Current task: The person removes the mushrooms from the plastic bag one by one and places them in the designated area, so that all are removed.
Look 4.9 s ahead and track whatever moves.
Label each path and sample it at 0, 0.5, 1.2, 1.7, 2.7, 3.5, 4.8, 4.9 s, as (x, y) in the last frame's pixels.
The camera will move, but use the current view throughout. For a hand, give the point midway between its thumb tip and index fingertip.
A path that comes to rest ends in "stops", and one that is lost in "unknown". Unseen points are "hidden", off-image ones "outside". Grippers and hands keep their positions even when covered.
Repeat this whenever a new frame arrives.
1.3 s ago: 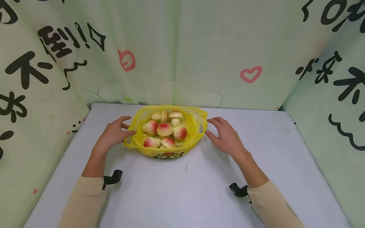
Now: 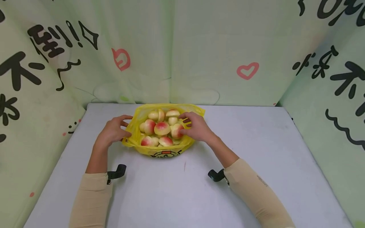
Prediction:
red-capped toy mushroom: (177, 131) (176, 131) (177, 130) (177, 130) (179, 124) (200, 115) (217, 114) (217, 114)
right hand: (184, 125) (181, 126) (179, 130) (180, 129) (182, 124) (203, 115) (221, 113) (220, 113)

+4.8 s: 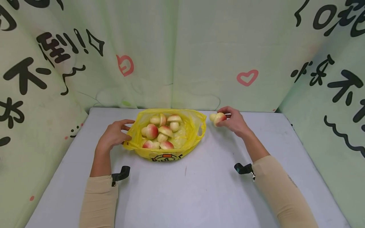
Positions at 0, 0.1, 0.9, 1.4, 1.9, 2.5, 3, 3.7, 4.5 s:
right hand: (221, 118) (221, 118) (218, 120) (216, 121) (215, 120) (215, 119) (218, 116) (214, 108) (198, 113)

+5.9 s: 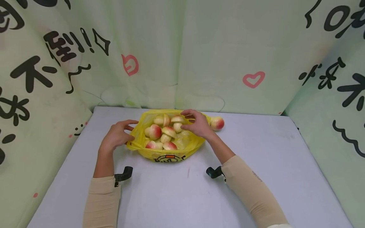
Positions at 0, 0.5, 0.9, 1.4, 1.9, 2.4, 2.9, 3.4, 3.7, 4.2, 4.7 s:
red-capped toy mushroom: (177, 124) (177, 124) (177, 124) (177, 123) (177, 123) (177, 124) (178, 123) (180, 122) (182, 122) (186, 120) (195, 119)
right hand: (186, 120) (184, 120) (183, 121) (181, 123) (181, 123) (181, 123) (182, 124) (184, 123) (186, 122) (190, 121) (198, 120)

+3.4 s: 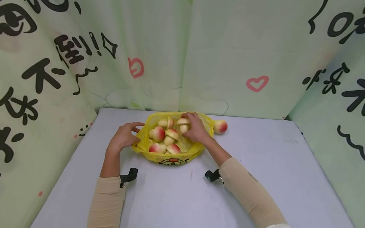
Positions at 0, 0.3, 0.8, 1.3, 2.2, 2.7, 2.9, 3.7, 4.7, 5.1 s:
red-capped toy mushroom: (184, 125) (185, 124) (190, 123) (198, 122) (222, 119) (234, 118) (237, 120) (233, 123) stops
right hand: (188, 126) (189, 125) (193, 123) (202, 123) (225, 118) (237, 118) (240, 119) (236, 122) stops

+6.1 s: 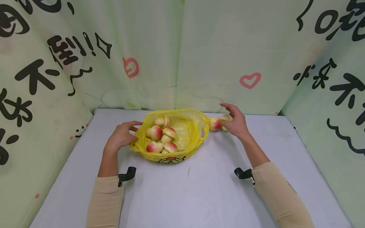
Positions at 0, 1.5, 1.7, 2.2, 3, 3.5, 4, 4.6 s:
right hand: (224, 113) (196, 116) (194, 117) (184, 124) (175, 127) (172, 131) (170, 134) (172, 134)

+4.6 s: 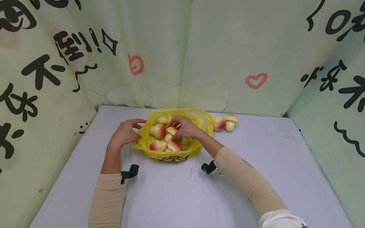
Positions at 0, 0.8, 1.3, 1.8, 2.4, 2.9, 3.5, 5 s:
red-capped toy mushroom: (171, 133) (173, 130) (180, 128) (188, 126) (197, 127) (205, 128) (216, 131) (215, 137)
right hand: (175, 133) (178, 129) (184, 127) (192, 125) (201, 125) (210, 126) (221, 128) (220, 134)

